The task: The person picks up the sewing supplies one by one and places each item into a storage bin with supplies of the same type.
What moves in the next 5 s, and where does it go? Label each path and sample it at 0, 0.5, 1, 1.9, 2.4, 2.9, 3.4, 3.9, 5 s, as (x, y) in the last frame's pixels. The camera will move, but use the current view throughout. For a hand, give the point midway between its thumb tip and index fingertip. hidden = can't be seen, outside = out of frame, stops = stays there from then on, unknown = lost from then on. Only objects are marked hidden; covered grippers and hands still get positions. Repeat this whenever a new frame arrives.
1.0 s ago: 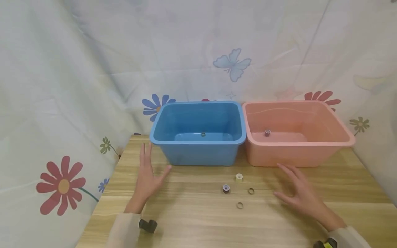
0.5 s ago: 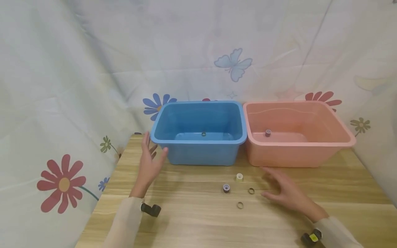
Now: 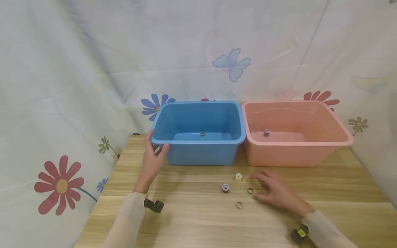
dark metal thimble ring: (250, 191) (250, 191) (250, 190) (249, 182) (248, 175) (246, 165) (239, 140) (230, 122) (211, 102)
right hand: (247, 185) (245, 188) (245, 188) (245, 182) (243, 175) (241, 165) (235, 141) (225, 124) (207, 104)

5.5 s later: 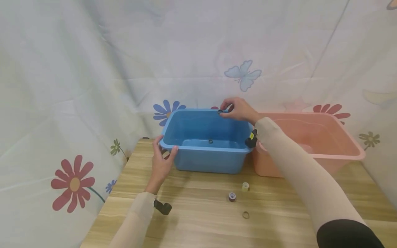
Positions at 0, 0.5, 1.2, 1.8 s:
dark metal thimble ring: (221, 111) (221, 110) (216, 143) (216, 143)

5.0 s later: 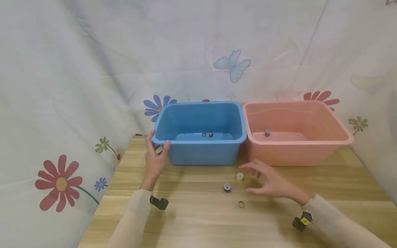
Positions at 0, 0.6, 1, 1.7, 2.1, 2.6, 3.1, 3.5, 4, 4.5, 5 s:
metal thimble ring: (241, 204) (241, 204) (241, 204) (241, 203) (241, 203) (241, 197) (243, 189) (245, 183) (243, 165) (237, 146) (228, 131)
right hand: (238, 178) (236, 191) (235, 197) (236, 201) (236, 201) (237, 194) (239, 186) (240, 180) (239, 164) (233, 146) (225, 131)

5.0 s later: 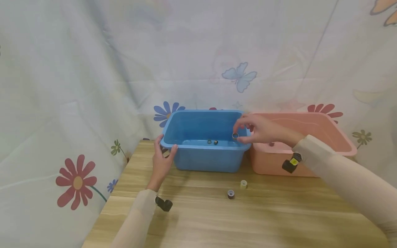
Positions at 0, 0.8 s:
metal thimble ring: (235, 136) (223, 119)
right hand: (231, 137) (220, 121)

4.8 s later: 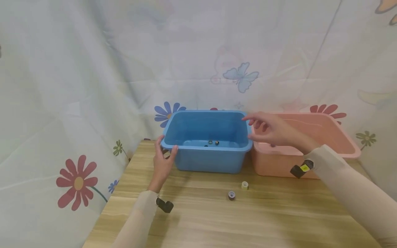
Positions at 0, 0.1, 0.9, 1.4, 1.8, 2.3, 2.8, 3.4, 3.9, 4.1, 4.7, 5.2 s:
right hand: (241, 130) (245, 133) (256, 152) (258, 168) (248, 179) (242, 182) (239, 184) (240, 185) (240, 185) (240, 186) (241, 183) (243, 181)

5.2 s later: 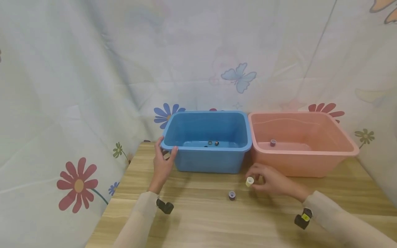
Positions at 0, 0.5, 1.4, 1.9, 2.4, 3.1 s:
pale yellow thread spool: (249, 182) (252, 179) (256, 163) (260, 152) (263, 135) (270, 116)
right hand: (243, 181) (245, 180) (249, 165) (253, 153) (257, 137) (263, 120)

